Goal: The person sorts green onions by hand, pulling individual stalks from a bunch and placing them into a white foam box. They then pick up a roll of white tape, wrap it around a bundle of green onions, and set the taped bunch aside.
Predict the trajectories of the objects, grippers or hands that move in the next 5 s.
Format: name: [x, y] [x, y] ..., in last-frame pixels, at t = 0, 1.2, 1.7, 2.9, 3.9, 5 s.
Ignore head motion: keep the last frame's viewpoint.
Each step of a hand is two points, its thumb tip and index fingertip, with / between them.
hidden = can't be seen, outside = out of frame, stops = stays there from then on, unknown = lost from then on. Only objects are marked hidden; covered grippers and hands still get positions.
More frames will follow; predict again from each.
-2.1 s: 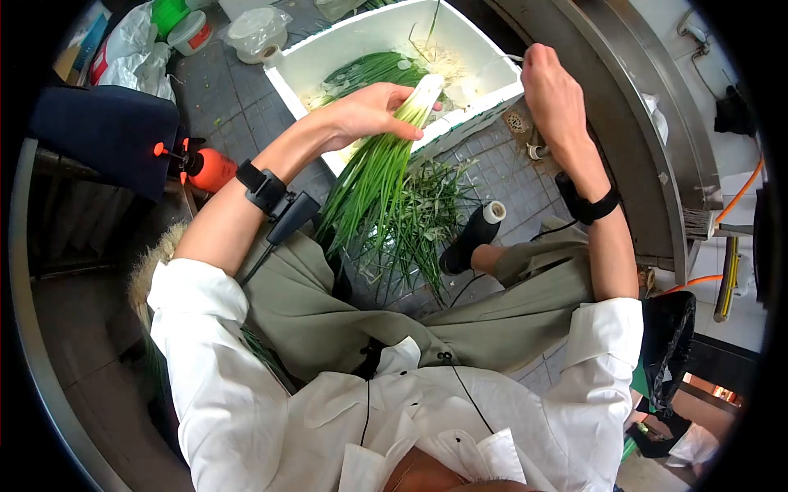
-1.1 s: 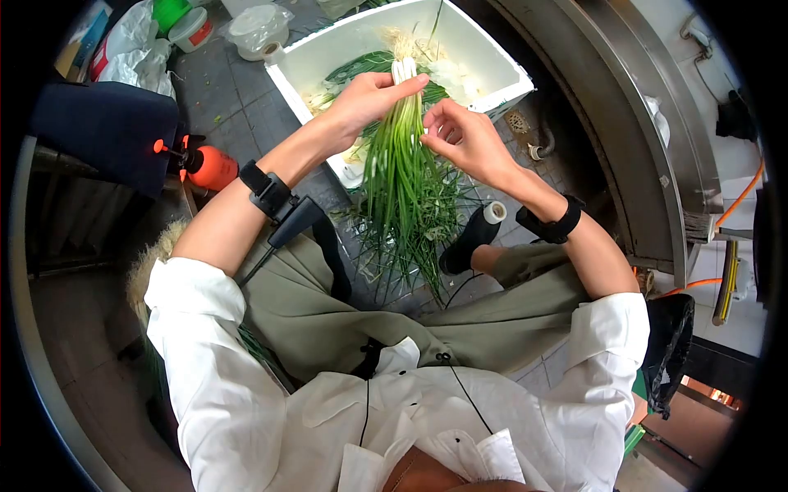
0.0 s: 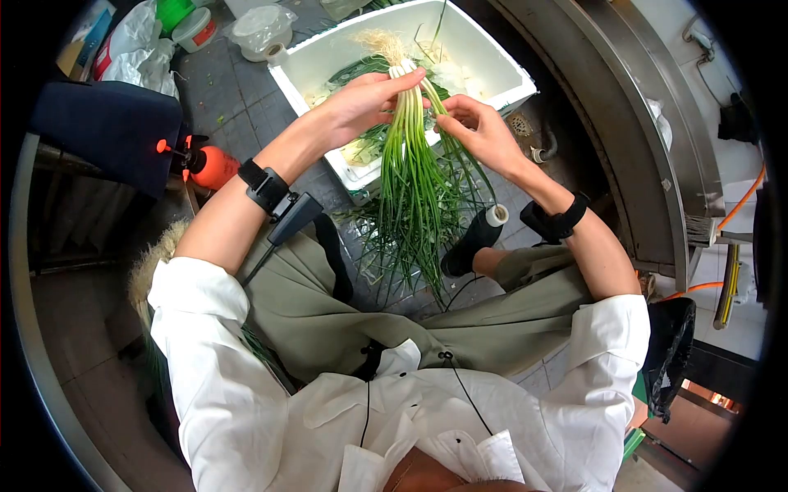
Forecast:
left hand: [422, 69]/[425, 91] [425, 80]/[425, 82] [422, 78]/[424, 76] [431, 95]/[424, 89] [421, 75]/[421, 74] [416, 75]/[410, 70]
right hand: [439, 115]/[437, 111] [433, 117]/[434, 109] [439, 110]/[450, 100] [436, 124]/[447, 121] [431, 122]/[427, 120] [448, 109]/[445, 98]

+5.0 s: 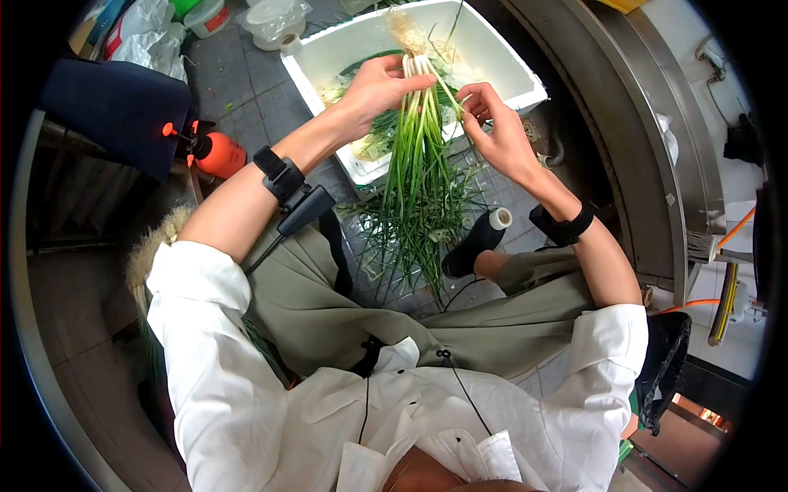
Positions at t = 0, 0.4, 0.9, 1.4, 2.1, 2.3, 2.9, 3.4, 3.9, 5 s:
bunch of green onions: [416, 145] [415, 145] [407, 147] [419, 159] [415, 149] [417, 149] [424, 147] [424, 156] [426, 161] [421, 144]
left hand: [435, 75]/[428, 69] [435, 74]/[425, 67] [439, 84]/[423, 74] [454, 110]/[451, 99] [441, 79]/[440, 80] [442, 80]/[441, 81] [438, 76]/[436, 74] [455, 97]/[449, 90] [459, 107]/[453, 110] [442, 72]/[440, 75]
right hand: [464, 111]/[462, 100] [452, 119]/[459, 106] [455, 117]/[456, 111] [494, 77]/[496, 76] [445, 127]/[448, 114] [447, 128]/[447, 116] [447, 126]/[450, 123] [457, 114]/[459, 107] [489, 81]/[495, 77] [451, 130]/[454, 111]

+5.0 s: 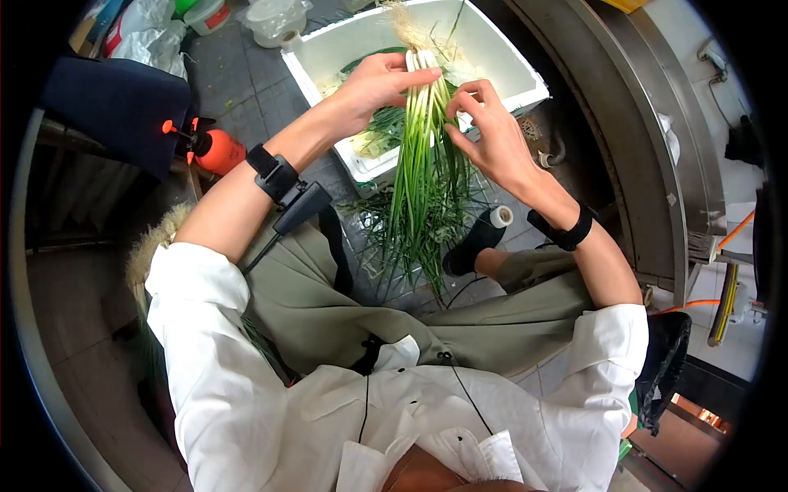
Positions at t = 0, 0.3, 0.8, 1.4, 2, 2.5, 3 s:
left hand: [443, 68]/[441, 72] [442, 67]/[439, 71] [439, 65]/[435, 69] [431, 55]/[431, 60] [443, 76]/[439, 62] [453, 87]/[442, 67] [452, 88]/[446, 79]
right hand: [452, 127]/[455, 108] [454, 129]/[456, 112] [451, 128]/[452, 111] [444, 132]/[442, 115] [445, 113]/[455, 102] [443, 123]/[446, 116] [458, 104]/[461, 100]

